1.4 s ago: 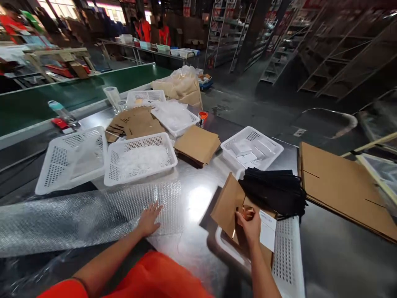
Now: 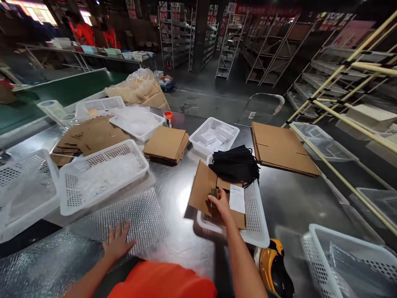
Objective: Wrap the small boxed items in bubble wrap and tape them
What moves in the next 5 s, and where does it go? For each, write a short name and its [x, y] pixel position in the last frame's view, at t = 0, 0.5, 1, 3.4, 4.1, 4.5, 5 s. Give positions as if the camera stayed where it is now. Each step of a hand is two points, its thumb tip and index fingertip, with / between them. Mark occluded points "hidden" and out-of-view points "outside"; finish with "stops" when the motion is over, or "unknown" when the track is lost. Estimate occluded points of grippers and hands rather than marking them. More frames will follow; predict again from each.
small gold box: hidden [215, 188] [224, 191] stops
black utility knife: hidden hidden hidden [189, 241] [156, 211] [167, 209] [166, 206]
bubble wrap strip: [93, 244] [93, 244] [58, 263] [73, 252] [73, 250] [78, 244] [72, 247]
left hand: [132, 238]/[127, 222] [132, 238]/[126, 223] [133, 241]/[129, 221] [119, 233]/[113, 216] [110, 233]/[106, 215] [120, 227]/[116, 206] [108, 232]/[105, 211]

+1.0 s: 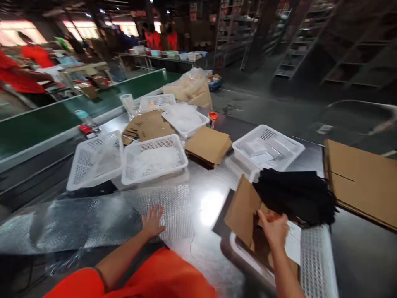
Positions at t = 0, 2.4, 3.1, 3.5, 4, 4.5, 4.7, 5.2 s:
black utility knife: hidden [213, 256] [183, 208] [193, 210] [192, 206] [163, 202] [156, 199] [151, 198]
bubble wrap strip: [112, 219] [120, 215] [121, 213] [124, 210] [120, 211] stops
left hand: [161, 227]/[160, 207] [152, 215]/[149, 198] [146, 211]/[145, 195] [154, 210]/[153, 190] [144, 210]/[145, 191] stops
right hand: [258, 206]/[280, 211] [207, 255]/[209, 249] [181, 209]/[185, 214] [190, 209]/[194, 214] [190, 207]/[194, 211] [165, 203]/[170, 204] [155, 200]/[162, 201] [147, 199]/[155, 199]

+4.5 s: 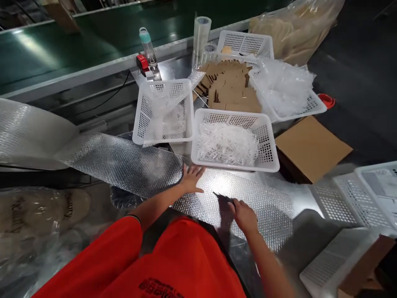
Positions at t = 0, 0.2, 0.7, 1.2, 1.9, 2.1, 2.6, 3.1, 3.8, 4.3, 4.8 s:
black utility knife: [228, 201] [222, 195] [216, 191] [216, 190] [226, 192] [244, 198] [322, 226] [290, 211] outside outside outside
right hand: [229, 202]/[231, 203] [218, 194]/[223, 195] [209, 187]/[214, 188] [209, 187]/[213, 188] [218, 190]/[222, 190] [235, 196]/[238, 195] [303, 222]/[309, 224] [287, 211]/[285, 215] [286, 291]/[289, 291] [261, 261]/[264, 250] outside

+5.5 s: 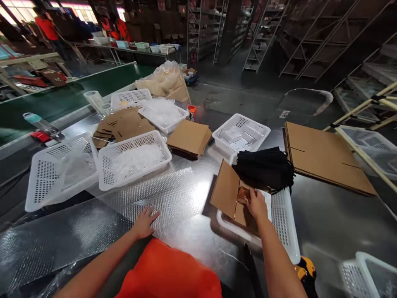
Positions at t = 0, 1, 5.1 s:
white shipping label: [267, 204] [262, 202] [180, 225]
right hand: [247, 198]/[247, 192] [257, 206]/[269, 211] [197, 185]/[200, 185]

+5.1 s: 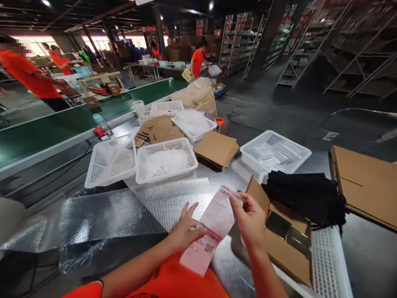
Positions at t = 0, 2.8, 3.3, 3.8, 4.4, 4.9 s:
small gold box: [279, 225] [324, 252] [271, 253] [266, 268] [259, 258] [261, 258]
white shipping label: [210, 230] [210, 224] [208, 226] [203, 229] [200, 231] [200, 231]
left hand: [210, 229]/[207, 235] [215, 202]/[232, 224] [213, 202]/[232, 229] [213, 207]/[229, 233] [210, 208]/[225, 230] [209, 208]/[225, 230]
right hand: [231, 195]/[231, 195] [323, 249]/[326, 234] [292, 252]/[258, 223] [295, 268]/[261, 233] [293, 258]/[267, 245] [290, 256]/[269, 242]

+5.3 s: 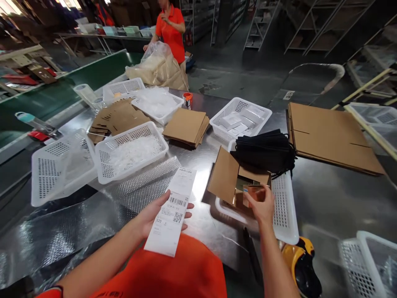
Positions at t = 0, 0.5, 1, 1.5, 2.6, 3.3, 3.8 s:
small gold box: [236, 202] [244, 185] [247, 185] stops
white shipping label: [171, 211] [172, 208] [194, 219] [228, 239] [309, 213] stops
yellow and black tape dispenser: [301, 267] [301, 267] [301, 267] [301, 267] [311, 266] [319, 274] [319, 274]
left hand: [174, 190]/[190, 205] [172, 186]/[192, 202] [210, 212]/[212, 219] [209, 223]/[204, 220] [204, 222]/[200, 223] [195, 212]/[192, 215] [195, 214]/[192, 217]

